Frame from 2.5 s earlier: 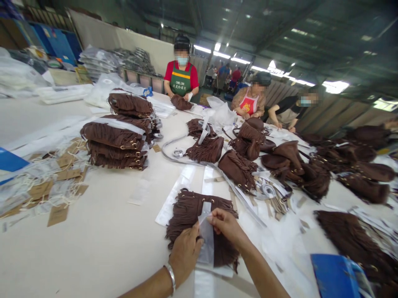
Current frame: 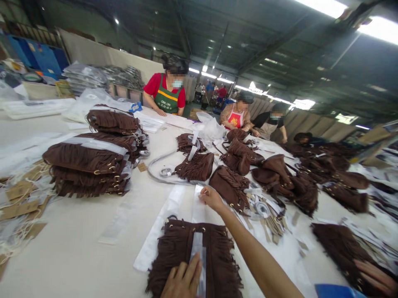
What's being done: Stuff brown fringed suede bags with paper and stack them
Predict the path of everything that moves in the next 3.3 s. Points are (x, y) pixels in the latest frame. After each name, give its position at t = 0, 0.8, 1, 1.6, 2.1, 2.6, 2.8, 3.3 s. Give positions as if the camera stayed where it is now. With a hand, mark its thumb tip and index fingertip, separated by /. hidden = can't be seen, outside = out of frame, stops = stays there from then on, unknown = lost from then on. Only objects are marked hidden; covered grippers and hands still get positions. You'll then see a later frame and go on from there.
brown fringed suede bag: (194, 258) (194, 268) (194, 269) (194, 267) stops
white paper strip: (199, 207) (198, 248) stops
left hand: (195, 284)/(203, 264) outside/(202, 277) outside/(201, 278) outside/(200, 277) outside/(199, 269) (194, 295)/(194, 255) stops
right hand: (201, 194)/(201, 193) (196, 271)/(195, 273) (198, 272)/(197, 274) (196, 274)/(195, 275) (200, 271)/(196, 271) (199, 275)/(196, 276) (195, 276)/(194, 280) (192, 283)/(192, 280)

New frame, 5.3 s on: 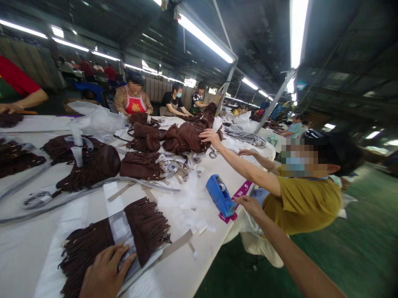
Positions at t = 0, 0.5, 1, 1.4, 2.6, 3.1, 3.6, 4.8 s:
brown fringed suede bag: (117, 247) (111, 254) (118, 244) (111, 248) (106, 252) (108, 252) (108, 250) (114, 248)
white paper strip: (123, 234) (117, 239) (116, 234) (112, 235) (107, 236) (112, 237) (113, 238) (117, 244)
piece of clear tape: hidden (233, 210) (219, 222) (121, 253) hidden hidden hidden hidden
left hand: (121, 265)/(132, 255) (128, 258)/(130, 250) (127, 259)/(126, 251) (118, 261)/(123, 252) (115, 269)/(118, 257) (122, 270)/(122, 256) (123, 274)/(123, 251) (117, 276)/(111, 252)

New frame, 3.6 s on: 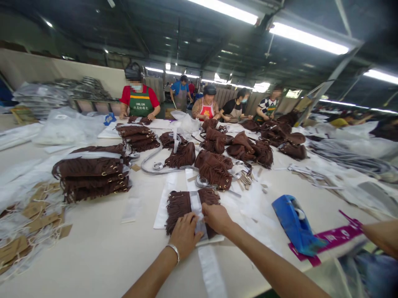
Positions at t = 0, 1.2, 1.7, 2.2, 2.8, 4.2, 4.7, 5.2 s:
brown fringed suede bag: (193, 212) (198, 212) (199, 217) (201, 219) (193, 220) (90, 153) (91, 161) (91, 159)
white paper strip: (196, 205) (200, 211) (199, 216) (201, 215) (195, 217) (86, 132) (89, 146) (91, 145)
right hand: (205, 222)/(205, 216) (211, 212)/(207, 212) (191, 192)/(193, 191) (191, 197)/(195, 198) (202, 194)/(197, 199) unknown

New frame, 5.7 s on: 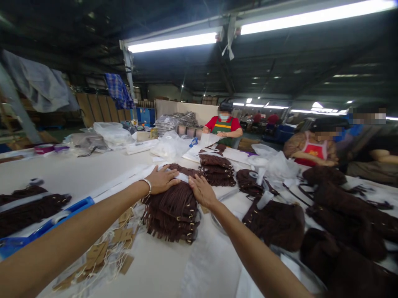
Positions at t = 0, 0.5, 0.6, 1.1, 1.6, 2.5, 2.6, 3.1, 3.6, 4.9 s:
brown fringed suede bag: (277, 223) (277, 223) (277, 223) (277, 223) outside outside outside outside outside hidden
left hand: (179, 181)/(180, 174) (169, 276)/(176, 241) outside outside outside outside outside unknown
right hand: (190, 183)/(186, 177) outside outside outside outside outside outside unknown

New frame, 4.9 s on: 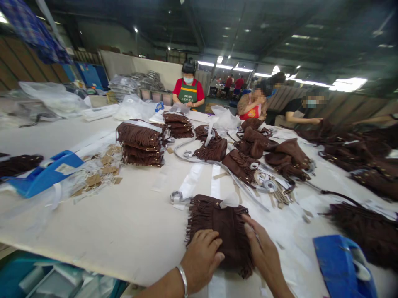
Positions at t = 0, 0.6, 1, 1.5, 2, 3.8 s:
brown fringed suede bag: (219, 233) (220, 232) (219, 225) (214, 230) (217, 230) hidden
left hand: (222, 255)/(225, 243) (211, 256)/(214, 234) (197, 234)/(200, 218) (182, 197)/(186, 199) (178, 198)/(180, 197) (134, 215)/(138, 199)
right hand: (247, 230)/(245, 221) (231, 216)/(229, 209) (254, 202)/(273, 201) (193, 205)/(191, 194) (195, 207)/(193, 196) unknown

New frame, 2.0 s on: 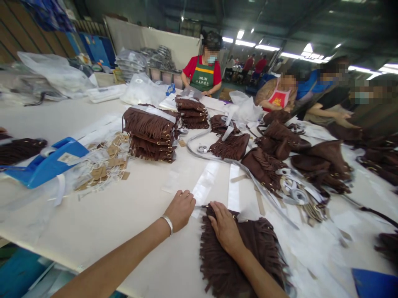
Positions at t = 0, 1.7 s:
left hand: (193, 208)/(195, 206) (142, 223)/(147, 205)

